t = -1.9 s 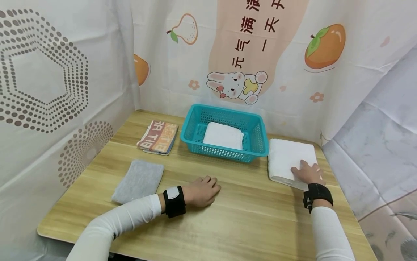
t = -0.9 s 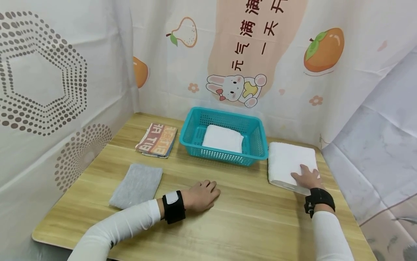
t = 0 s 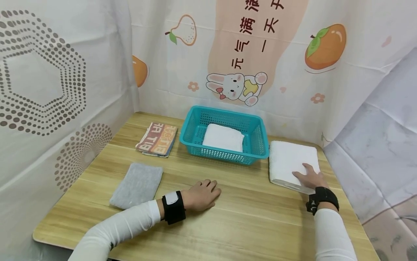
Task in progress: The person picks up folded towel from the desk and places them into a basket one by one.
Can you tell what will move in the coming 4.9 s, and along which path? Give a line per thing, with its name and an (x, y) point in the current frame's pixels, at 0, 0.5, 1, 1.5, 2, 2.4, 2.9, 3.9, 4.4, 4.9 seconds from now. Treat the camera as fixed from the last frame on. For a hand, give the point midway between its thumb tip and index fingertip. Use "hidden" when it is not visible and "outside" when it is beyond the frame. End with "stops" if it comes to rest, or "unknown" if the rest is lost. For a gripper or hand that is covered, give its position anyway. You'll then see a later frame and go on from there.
large folded white towel: (294, 165) (294, 166) (294, 166) (293, 169) (292, 170) (292, 173) (292, 176) (291, 180) (289, 182) (288, 184)
right hand: (305, 169) (306, 169) (305, 170) (305, 173) (304, 175) (303, 178) (304, 180) (303, 184) (302, 187) (301, 188)

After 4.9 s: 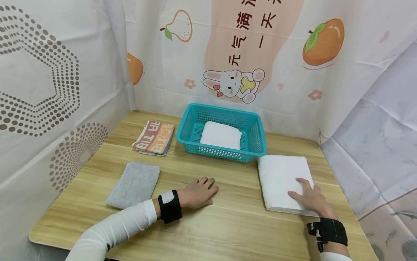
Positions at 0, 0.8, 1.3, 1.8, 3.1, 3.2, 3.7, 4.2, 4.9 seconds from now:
large folded white towel: (285, 182) (285, 185) (282, 188) (281, 190) (274, 195) (273, 195) (268, 198) (262, 201) (253, 200)
right hand: (298, 186) (297, 190) (295, 193) (293, 194) (287, 199) (287, 200) (281, 203) (275, 205) (265, 205)

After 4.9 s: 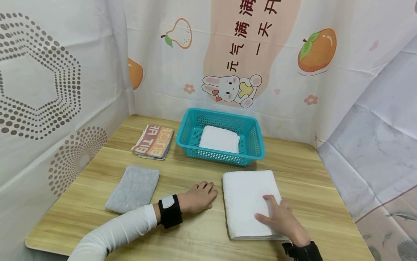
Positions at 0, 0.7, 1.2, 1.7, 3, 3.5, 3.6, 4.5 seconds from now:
large folded white towel: (251, 203) (245, 203) (243, 202) (240, 202) (231, 205) (229, 207) stops
right hand: (264, 208) (257, 209) (258, 206) (267, 203) (253, 202) (250, 202) (249, 202) (247, 205)

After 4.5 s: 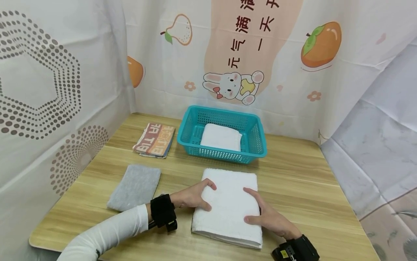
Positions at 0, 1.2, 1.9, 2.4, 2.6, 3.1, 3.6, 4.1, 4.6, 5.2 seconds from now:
large folded white towel: (228, 206) (228, 206) (229, 206) (229, 205) (228, 205) (228, 203) (229, 198) (230, 189) (231, 180) (231, 169)
left hand: (217, 201) (217, 202) (217, 202) (216, 201) (215, 201) (215, 198) (216, 194) (216, 185) (217, 175) (218, 163)
right hand: (249, 203) (248, 204) (248, 204) (249, 204) (248, 204) (250, 201) (251, 197) (252, 189) (252, 180) (252, 168)

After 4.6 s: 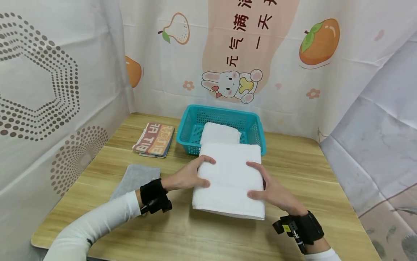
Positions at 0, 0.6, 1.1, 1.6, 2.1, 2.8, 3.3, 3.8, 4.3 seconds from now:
large folded white towel: (230, 179) (230, 168) (229, 159) (229, 149) (228, 140) (228, 131) (228, 128) stops
left hand: (216, 174) (217, 162) (217, 154) (217, 143) (216, 134) (220, 129) (220, 125) (219, 123) (219, 121)
right hand: (251, 179) (251, 167) unknown

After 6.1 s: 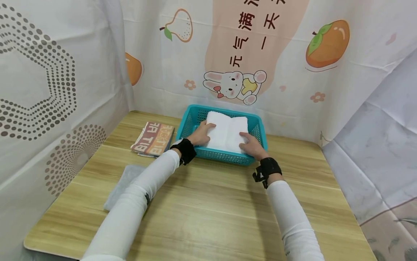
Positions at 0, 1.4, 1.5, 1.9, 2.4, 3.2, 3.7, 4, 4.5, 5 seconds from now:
left hand: (215, 131) (214, 138) (215, 139) (215, 140) (214, 139) (227, 147) (228, 164) (224, 178) unknown
right hand: (244, 138) (245, 144) (245, 144) (245, 145) (246, 146) (241, 149) (235, 164) (232, 176) (225, 194) (226, 200)

